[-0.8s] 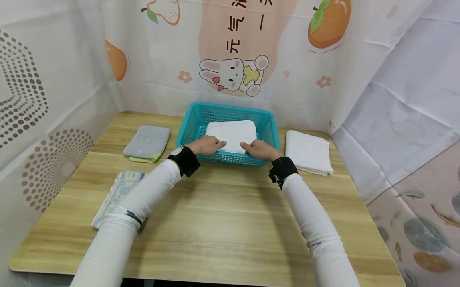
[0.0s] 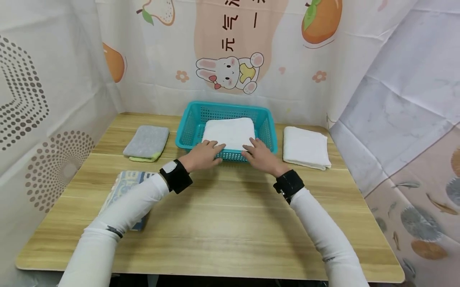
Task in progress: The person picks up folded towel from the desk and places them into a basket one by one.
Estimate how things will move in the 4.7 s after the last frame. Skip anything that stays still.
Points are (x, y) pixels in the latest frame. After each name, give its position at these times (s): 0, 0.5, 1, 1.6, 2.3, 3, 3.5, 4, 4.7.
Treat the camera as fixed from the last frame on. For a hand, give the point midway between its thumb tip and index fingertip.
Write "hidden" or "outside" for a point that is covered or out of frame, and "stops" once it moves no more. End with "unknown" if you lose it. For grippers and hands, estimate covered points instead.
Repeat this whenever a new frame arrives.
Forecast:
left hand: (227, 153) (224, 161) (224, 180) (221, 200) stops
right hand: (247, 150) (245, 157) (244, 173) (242, 188) (241, 192) (248, 189) (256, 185) (265, 180) (274, 177)

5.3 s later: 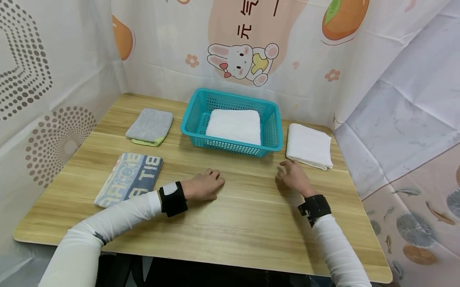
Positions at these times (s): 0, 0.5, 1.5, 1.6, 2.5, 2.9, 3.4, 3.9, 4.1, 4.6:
right hand: (285, 169) (295, 162) (314, 155) (315, 154) (309, 161) (309, 161) (309, 162) (309, 164) stops

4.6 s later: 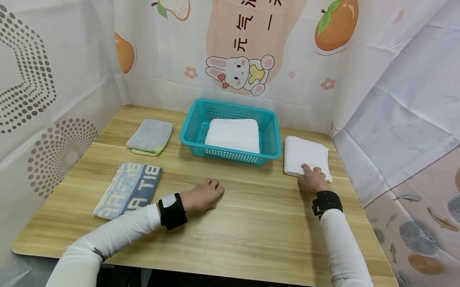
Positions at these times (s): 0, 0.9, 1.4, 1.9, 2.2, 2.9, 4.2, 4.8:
folded white towel: (307, 158) (306, 160) (305, 162) (305, 164) (304, 165) (303, 169) (301, 176) (300, 179)
right hand: (308, 173) (306, 176) (306, 178) (305, 181) (304, 182) (303, 186) (301, 194) (299, 197)

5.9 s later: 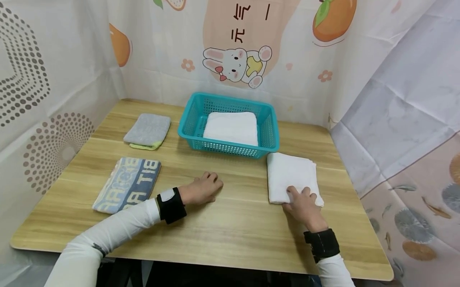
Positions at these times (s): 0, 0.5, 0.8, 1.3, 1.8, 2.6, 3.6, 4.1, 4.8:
folded white towel: (293, 179) (290, 181) (287, 182) (282, 184) (276, 185) (260, 187) (248, 188) stops
left hand: (222, 194) (222, 194) (222, 194) (222, 194) (222, 194) (222, 194) (222, 193) (222, 193) (228, 184)
right hand: (291, 200) (288, 203) (285, 204) (280, 207) (274, 208) (259, 211) (247, 215) (253, 208) (277, 186)

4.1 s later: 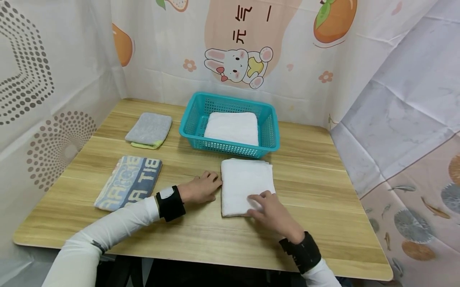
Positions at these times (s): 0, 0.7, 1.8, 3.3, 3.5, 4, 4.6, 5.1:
folded white towel: (247, 187) (247, 188) (239, 190) (235, 188) (235, 185) (236, 176) (238, 161) (236, 150)
left hand: (222, 192) (228, 183) (227, 183) (225, 184) (224, 182) (225, 172) (227, 157) (227, 144)
right hand: (253, 207) (277, 186) (256, 185) (254, 187) (254, 185) (256, 176) (258, 161) (256, 150)

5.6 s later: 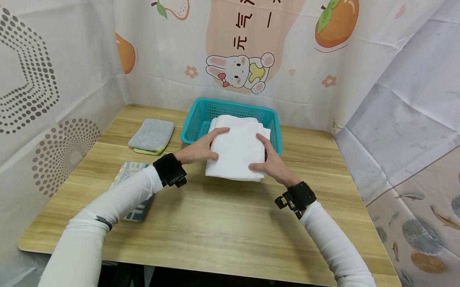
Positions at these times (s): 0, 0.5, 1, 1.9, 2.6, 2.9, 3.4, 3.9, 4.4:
folded white towel: (236, 148) (236, 139) (238, 130) (236, 125) (236, 123) (236, 124) (236, 126) (234, 131) (235, 131)
left hand: (228, 143) (227, 133) (230, 123) (228, 118) (226, 117) (226, 120) (226, 124) (223, 128) (222, 133)
right hand: (257, 150) (255, 141) (256, 132) (257, 126) (255, 125) (255, 126) (255, 129) (253, 132) (252, 138)

